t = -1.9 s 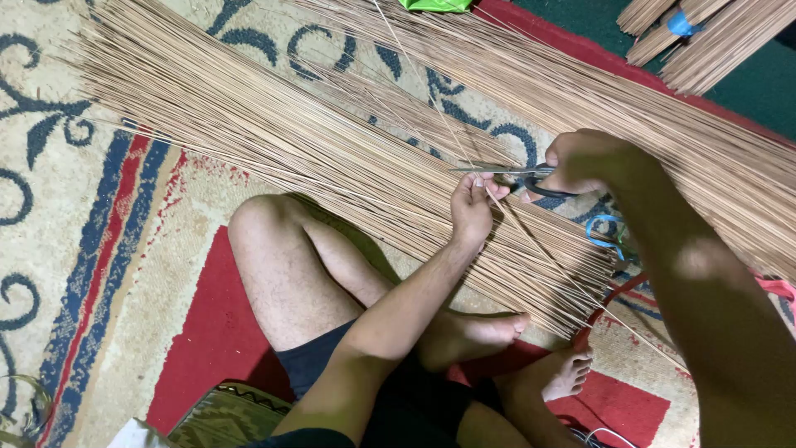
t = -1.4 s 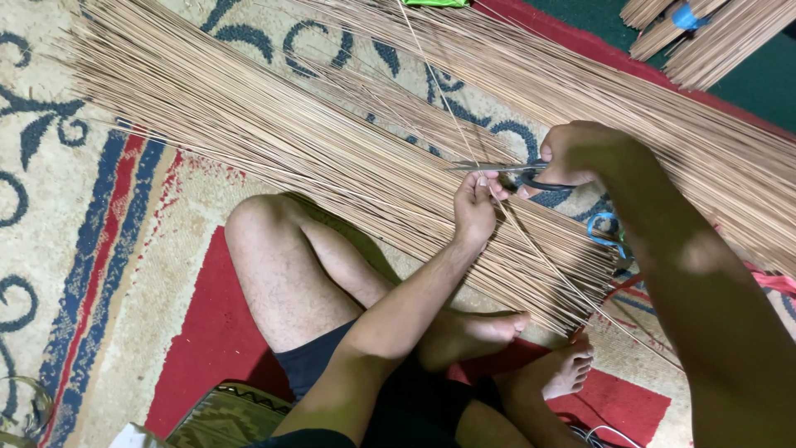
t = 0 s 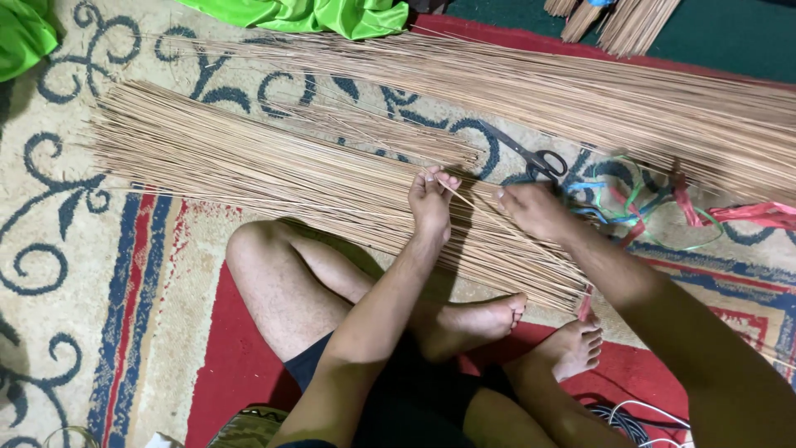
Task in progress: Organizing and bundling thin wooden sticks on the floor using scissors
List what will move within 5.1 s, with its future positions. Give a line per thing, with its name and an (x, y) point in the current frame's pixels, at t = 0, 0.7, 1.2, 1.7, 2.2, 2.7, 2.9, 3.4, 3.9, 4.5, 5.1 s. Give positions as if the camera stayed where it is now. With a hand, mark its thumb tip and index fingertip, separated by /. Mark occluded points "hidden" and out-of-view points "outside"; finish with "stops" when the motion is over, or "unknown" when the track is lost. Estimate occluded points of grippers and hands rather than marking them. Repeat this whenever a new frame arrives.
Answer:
thin wooden stick: (578, 270) (609, 290) (618, 288) (614, 277) (529, 279) (487, 262) (469, 258) (465, 251) (384, 208) (330, 210) (349, 217)
left hand: (425, 175)/(435, 167) (467, 234)/(479, 217) (424, 231)/(430, 222) (413, 231)/(407, 228) (409, 243)/(412, 239) (423, 248)/(432, 243) (415, 251)/(422, 246) (406, 246)/(416, 242) (445, 279)/(434, 261) (393, 220)/(399, 211) (399, 225)/(404, 218)
right hand: (506, 203)/(508, 218) (492, 234)/(488, 239) (518, 255)/(513, 256) (503, 253)/(498, 247) (471, 265)/(472, 255) (489, 280)/(520, 269) (529, 275)/(526, 268) (527, 270)/(526, 259) (519, 266)/(520, 259) (548, 276)/(546, 264) (526, 269)/(526, 265)

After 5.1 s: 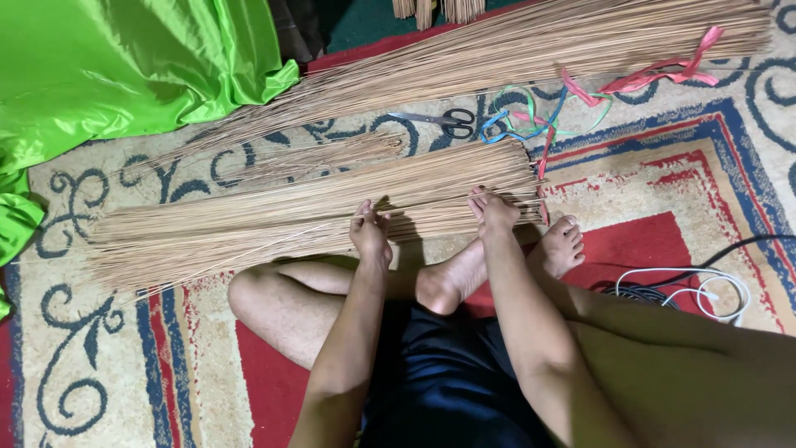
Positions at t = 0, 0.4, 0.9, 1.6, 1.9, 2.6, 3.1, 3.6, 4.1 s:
left hand: (366, 207)/(368, 201) (363, 214)/(364, 215) (363, 214)/(362, 218) (346, 231)/(340, 235) (349, 230)/(320, 243) (293, 225)/(280, 260) (272, 223)/(257, 241) (311, 204)/(266, 202) (385, 249)/(366, 193)
right hand: (486, 191)/(485, 191) (482, 191)/(478, 198) (481, 191)/(478, 200) (547, 209)/(544, 201) (540, 210)/(536, 203) (544, 173)/(539, 155) (535, 184)/(533, 169) (546, 167)/(554, 146) (543, 226)/(531, 162)

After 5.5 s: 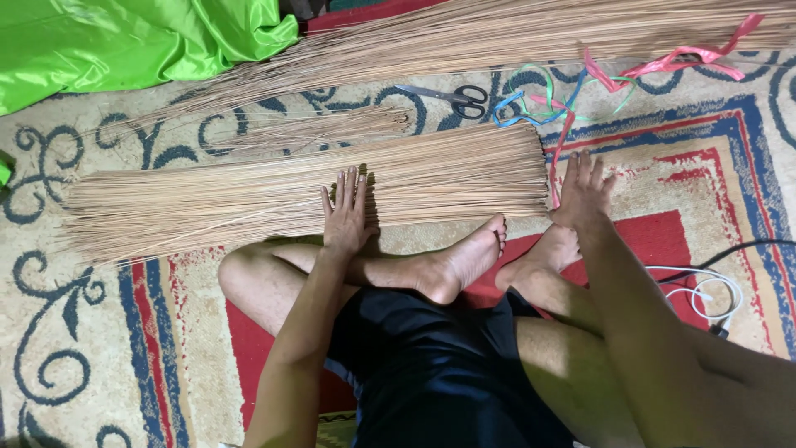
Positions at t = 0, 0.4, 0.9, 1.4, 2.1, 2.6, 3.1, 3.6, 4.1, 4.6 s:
thin wooden stick: hidden hidden hidden hidden (328, 53) (370, 123) (363, 164) (355, 171) (337, 177) (313, 190)
left hand: (375, 233)/(362, 178) (375, 237)/(368, 180) (356, 144)/(348, 131) (318, 78)/(317, 70) (316, 70)/(318, 64) (352, 154)/(343, 133) (320, 188)/(323, 183) (381, 180)/(384, 177) (371, 189)/(372, 186) (333, 196)/(336, 188)
right hand: (552, 218)/(575, 158) (530, 170)/(538, 133) (412, 114)/(412, 105) (378, 93)/(379, 82) (387, 101)/(388, 92) (384, 135)/(381, 128) (442, 156)/(445, 154) (416, 174)/(418, 172) (431, 174)/(433, 172) (476, 170)/(480, 168)

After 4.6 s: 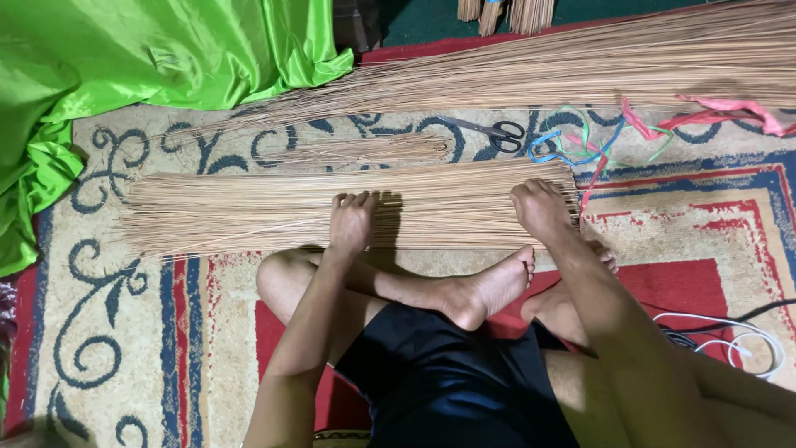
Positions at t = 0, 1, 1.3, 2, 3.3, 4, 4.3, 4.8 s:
thin wooden stick: (354, 203) (372, 211) (373, 211) (371, 213) (369, 192) (361, 197) (360, 187) (438, 188)
left hand: (373, 210)/(376, 203) (437, 205)/(442, 202) (442, 202)/(449, 200) (438, 207)/(446, 203) (435, 181)/(437, 186) (432, 180)/(430, 188) (441, 180)/(443, 185) (421, 199)/(426, 196)
right hand: (513, 198)/(516, 196) (567, 199)/(562, 196) (577, 196)/(570, 192) (570, 196)/(568, 196) (599, 148)/(600, 141) (597, 150)/(610, 142) (576, 139)/(600, 117) (503, 196)/(492, 194)

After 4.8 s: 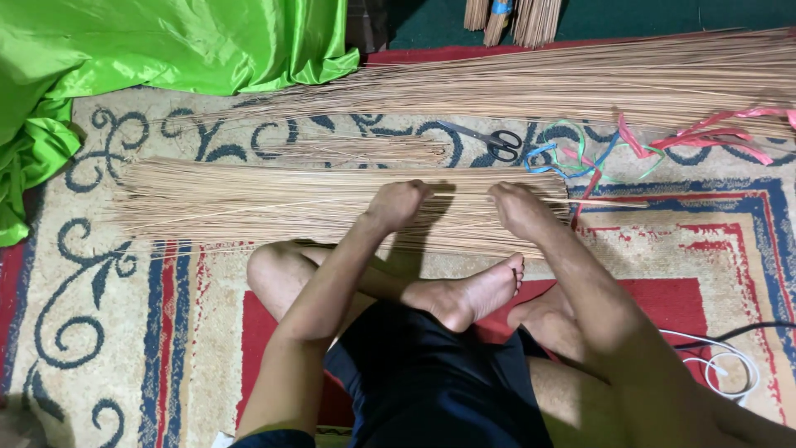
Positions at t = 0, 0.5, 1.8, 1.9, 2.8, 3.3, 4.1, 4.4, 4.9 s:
black-handled scissors: (489, 139) (489, 139) (489, 139) (489, 139) (489, 139) (489, 139) (489, 139) (486, 139) (466, 138)
thin wooden stick: (435, 192) (482, 196) (533, 220) (536, 223) (546, 235) (551, 233) (533, 209) (500, 201) (484, 205)
left hand: (418, 201)/(423, 199) (436, 203)/(444, 203) (437, 213)/(443, 214) (438, 215)/(447, 212) (390, 207)/(399, 211) (371, 196)/(379, 195) (395, 164)/(399, 152) (391, 160)/(395, 148) (403, 162)/(398, 153)
right hand: (498, 204)/(487, 201) (471, 206)/(469, 206) (479, 218)/(474, 217) (473, 217)/(469, 216) (455, 215)/(452, 217) (433, 205)/(428, 207) (459, 157)/(458, 161) (506, 156)/(507, 141) (478, 157)/(484, 148)

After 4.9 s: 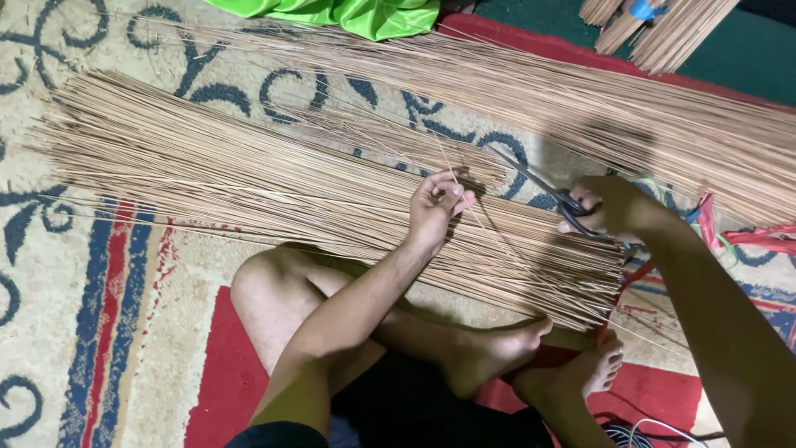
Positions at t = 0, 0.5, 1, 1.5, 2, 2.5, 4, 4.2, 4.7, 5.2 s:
black-handled scissors: (553, 193) (514, 180) (502, 172) (501, 169) (483, 166) (533, 156) stops
thin wooden stick: (547, 284) (521, 283) (516, 283) (515, 283) (530, 291) (536, 280) (491, 218) (489, 218) (502, 226) (567, 301)
short thin stick tip: hidden hidden hidden hidden hidden hidden (429, 70) (429, 71) (428, 98) hidden
left hand: (459, 190)/(457, 176) (461, 192)/(461, 175) (463, 192)/(463, 174) (462, 192)/(462, 172) (452, 192)/(451, 172) (447, 186)/(444, 169) (426, 158)/(421, 143) (426, 159)/(421, 143) (425, 159)/(419, 143) (407, 180)/(400, 166)
right hand: (562, 225)/(572, 215) (507, 202)/(535, 193) (501, 190)/(542, 184) (500, 187)/(528, 181) (490, 196)/(531, 176) (548, 189)/(554, 184) (436, 81)/(436, 75) (437, 74)/(443, 77) (436, 101)/(437, 97) (467, 232)/(461, 237)

